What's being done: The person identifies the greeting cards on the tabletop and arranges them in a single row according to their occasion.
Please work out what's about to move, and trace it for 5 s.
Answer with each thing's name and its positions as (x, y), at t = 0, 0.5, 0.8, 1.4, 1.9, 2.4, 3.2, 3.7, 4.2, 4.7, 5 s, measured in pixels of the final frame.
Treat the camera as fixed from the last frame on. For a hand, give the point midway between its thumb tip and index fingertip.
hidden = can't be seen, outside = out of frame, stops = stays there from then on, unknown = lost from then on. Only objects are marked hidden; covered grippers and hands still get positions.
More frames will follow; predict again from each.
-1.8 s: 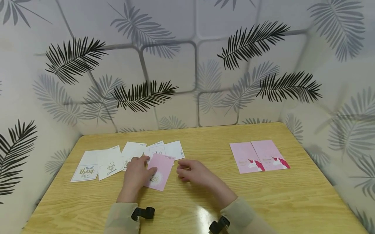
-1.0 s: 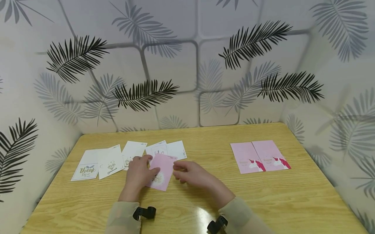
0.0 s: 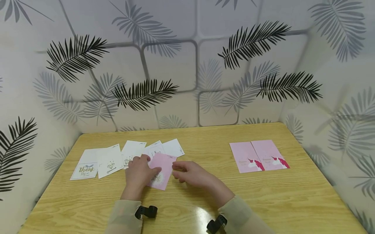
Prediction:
pink greeting card with white circle and gold lettering: (161, 172) (160, 171) (160, 171) (160, 171) (160, 171) (160, 170) (165, 158) (174, 154) (190, 150) (207, 150) (213, 151)
left hand: (158, 162) (158, 162) (158, 162) (159, 161) (158, 162) (156, 156) (158, 148) (165, 148) (180, 148) (196, 148) (202, 149)
right hand: (175, 164) (175, 164) (175, 164) (174, 164) (175, 164) (176, 164) (180, 156) (187, 150) (202, 146) (218, 145) (223, 147)

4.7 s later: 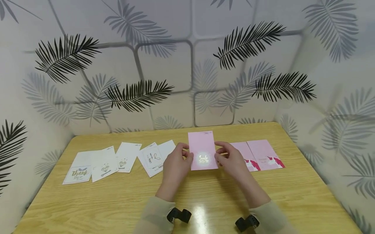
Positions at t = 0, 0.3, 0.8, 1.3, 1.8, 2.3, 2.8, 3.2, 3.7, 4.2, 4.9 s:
pink greeting card with white circle and gold lettering: (203, 151) (209, 152) (214, 154) (215, 156) (216, 158) stops
left hand: (192, 149) (198, 150) (203, 153) (205, 157) (206, 156) (207, 157) (208, 157) (208, 159) (208, 159) (199, 154) (172, 149)
right hand: (214, 146) (219, 147) (224, 150) (225, 154) (224, 157) (224, 158) (223, 159) (223, 158) (223, 158) (217, 154) (199, 152)

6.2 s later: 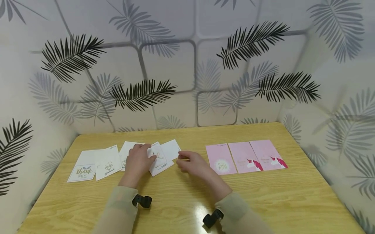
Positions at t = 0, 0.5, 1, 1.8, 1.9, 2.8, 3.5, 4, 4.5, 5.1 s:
white greeting card with gold heart design: (164, 153) (164, 153) (165, 154) (166, 154) (166, 153) (166, 152) (169, 147) (175, 146) (186, 148) (195, 153)
left hand: (156, 148) (157, 151) (158, 151) (156, 150) (155, 150) (155, 151) (160, 149) (166, 150) (176, 151) (186, 154)
right hand: (179, 154) (178, 155) (179, 155) (178, 156) (179, 156) (178, 155) (182, 149) (188, 146) (198, 147) (207, 151)

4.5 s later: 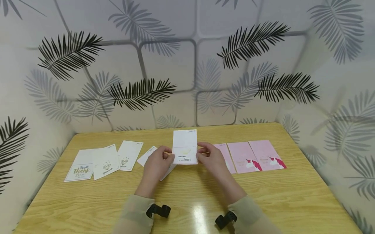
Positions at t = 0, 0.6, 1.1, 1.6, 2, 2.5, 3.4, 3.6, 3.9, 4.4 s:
white greeting card with gold heart design: (185, 148) (194, 152) (195, 157) (195, 160) stops
left hand: (175, 151) (185, 154) (186, 158) (187, 161) (187, 161) (187, 162) (187, 163) (187, 163) (178, 160) (157, 157)
right hand: (197, 147) (207, 151) (206, 156) (206, 160) (206, 161) (206, 163) (206, 164) (205, 162) (203, 158) (190, 153)

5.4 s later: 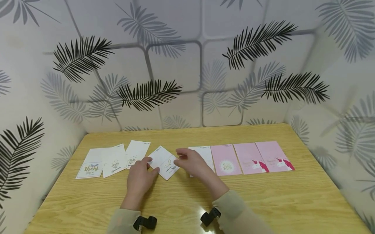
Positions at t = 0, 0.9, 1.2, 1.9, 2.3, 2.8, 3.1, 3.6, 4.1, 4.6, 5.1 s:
white greeting card with gold heart design: (163, 162) (164, 163) (164, 163) (164, 163) (163, 163) (164, 164) (164, 163) (165, 158) (171, 157) (177, 158) (177, 160)
left hand: (159, 161) (159, 162) (159, 162) (159, 163) (159, 163) (159, 163) (159, 163) (159, 158) (163, 153) (170, 152) (169, 154)
right hand: (177, 153) (175, 155) (175, 155) (174, 155) (175, 155) (177, 153) (178, 154) (177, 153) (184, 154) (191, 157) (190, 160)

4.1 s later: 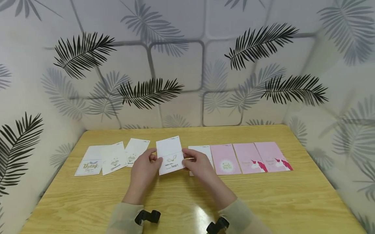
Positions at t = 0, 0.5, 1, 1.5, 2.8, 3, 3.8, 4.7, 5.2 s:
white greeting card with gold heart design: (171, 155) (177, 157) (177, 159) stops
left hand: (162, 151) (169, 151) (169, 153) (169, 153) (168, 155) (169, 155) (169, 156) (158, 152) (139, 151)
right hand: (184, 153) (190, 156) (190, 159) (189, 162) (188, 162) (188, 162) (188, 162) (183, 157) (168, 154)

